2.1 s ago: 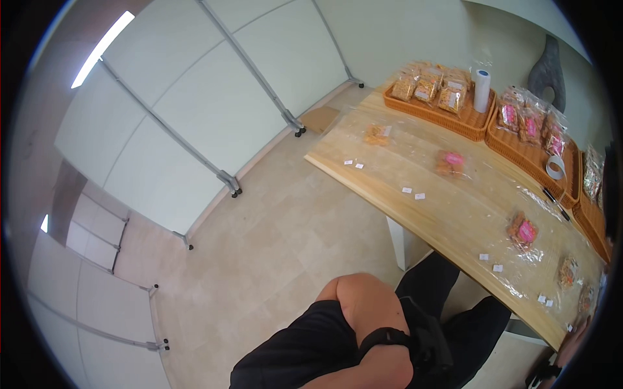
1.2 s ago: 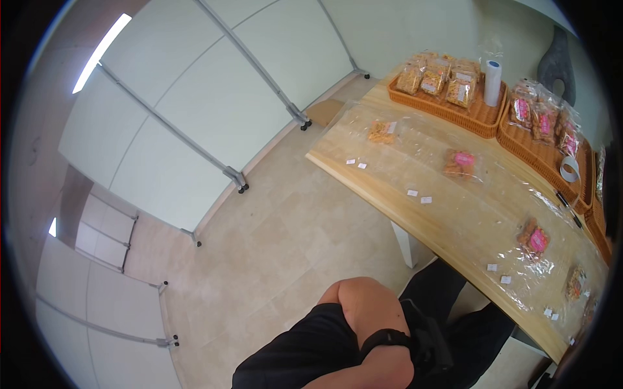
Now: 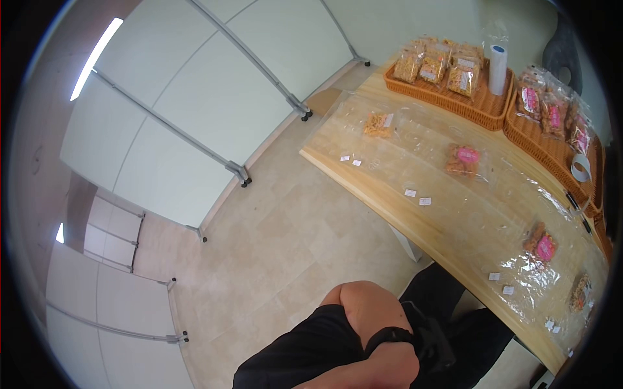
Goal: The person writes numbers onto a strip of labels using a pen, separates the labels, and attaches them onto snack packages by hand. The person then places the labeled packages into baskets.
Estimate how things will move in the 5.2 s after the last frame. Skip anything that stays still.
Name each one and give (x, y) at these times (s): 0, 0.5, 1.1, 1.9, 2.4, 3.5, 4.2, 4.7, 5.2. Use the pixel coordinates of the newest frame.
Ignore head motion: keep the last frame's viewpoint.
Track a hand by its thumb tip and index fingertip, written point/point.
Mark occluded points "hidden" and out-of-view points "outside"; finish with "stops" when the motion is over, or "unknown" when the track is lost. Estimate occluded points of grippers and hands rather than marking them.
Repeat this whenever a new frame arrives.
left hand: outside outside outside outside outside outside (354, 381)/(348, 384) (354, 378)/(351, 380) unknown

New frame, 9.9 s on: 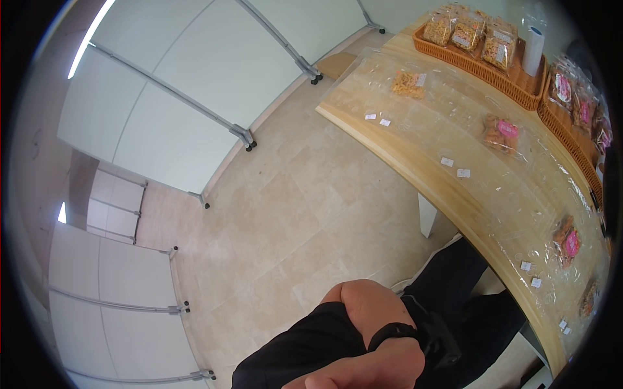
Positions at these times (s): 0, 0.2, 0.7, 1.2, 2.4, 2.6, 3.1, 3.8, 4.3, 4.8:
left hand: outside outside outside outside outside outside outside outside outside outside/(381, 368)

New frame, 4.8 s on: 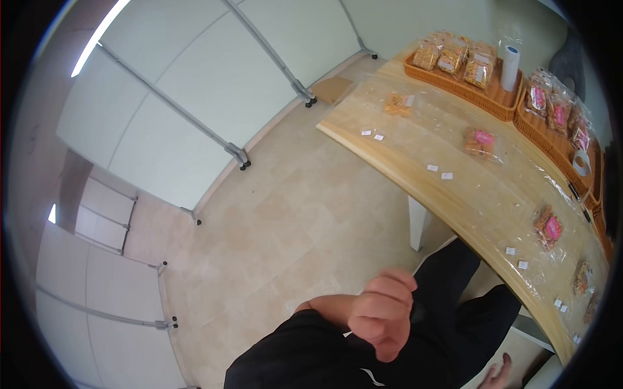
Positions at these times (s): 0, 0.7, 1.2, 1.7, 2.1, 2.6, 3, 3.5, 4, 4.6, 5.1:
left hand: (383, 357)/(395, 328) (418, 328)/(412, 317) (434, 323)/(459, 317) (444, 325)/(460, 318) (450, 320)/(454, 308) (496, 297)/(499, 287) (573, 308)/(575, 297) (563, 308)/(561, 299) stops
right hand: (499, 354)/(511, 347) (469, 355)/(475, 346) outside/(449, 388) (454, 388)/(453, 382) outside/(449, 388) outside unknown

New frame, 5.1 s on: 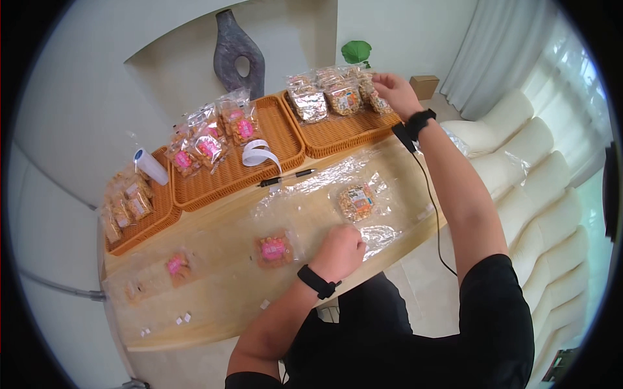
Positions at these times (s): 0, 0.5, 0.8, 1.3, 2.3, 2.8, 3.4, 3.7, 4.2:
multicolored snack packet: (356, 201) (356, 201) (357, 200) (405, 164) (317, 116) stops
snack packet with pink label: (274, 249) (274, 249) (274, 249) (274, 249) (274, 249) (274, 249) (300, 224) (276, 158) (211, 159)
left hand: (362, 245)/(359, 246) (359, 254)/(354, 253) (345, 256)/(335, 252) (337, 258)/(334, 257) (343, 258)/(338, 259) (260, 302)/(250, 298) (263, 307)/(255, 306) stops
right hand: (375, 86)/(374, 87) (396, 199)/(397, 203) (379, 203)/(383, 209) (419, 147)/(418, 152) (343, 124)/(339, 123) (308, 243)/(315, 246) (319, 205)/(323, 211) (289, 127)/(295, 132) (202, 138)/(207, 138)

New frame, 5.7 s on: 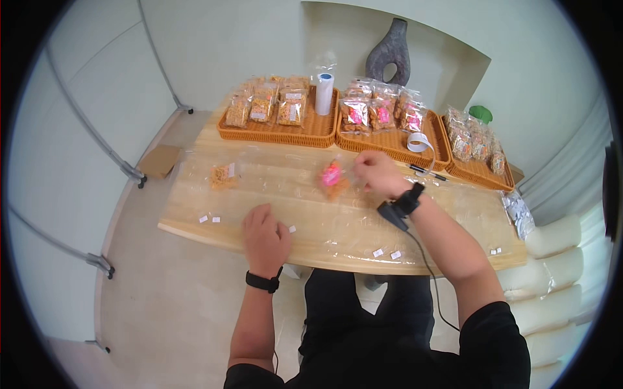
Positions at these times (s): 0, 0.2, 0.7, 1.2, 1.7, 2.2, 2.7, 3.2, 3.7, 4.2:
snack packet with pink label: (332, 178) (378, 143) (405, 122) (411, 117) stops
yellow snack packet: (223, 175) (223, 175) (223, 175) (223, 175) (224, 176) (265, 163) (264, 108) (259, 116) (278, 141) (243, 181)
left hand: (278, 224)/(275, 222) (278, 223)/(275, 217) (276, 224)/(272, 224) (212, 210)/(201, 193) (215, 209)/(207, 197) (215, 210)/(207, 197) (232, 207)/(214, 205) (235, 209)/(219, 212) (226, 205)/(218, 208) (220, 203)/(217, 205)
right hand: (355, 166)/(356, 170) (390, 124)/(391, 127) (390, 96)/(390, 90) (264, 178)/(268, 184) (240, 185)/(246, 188) (277, 144)/(277, 147) (277, 95)/(278, 96) (261, 118)/(269, 107) (278, 129)/(289, 127) (250, 170)/(254, 173)

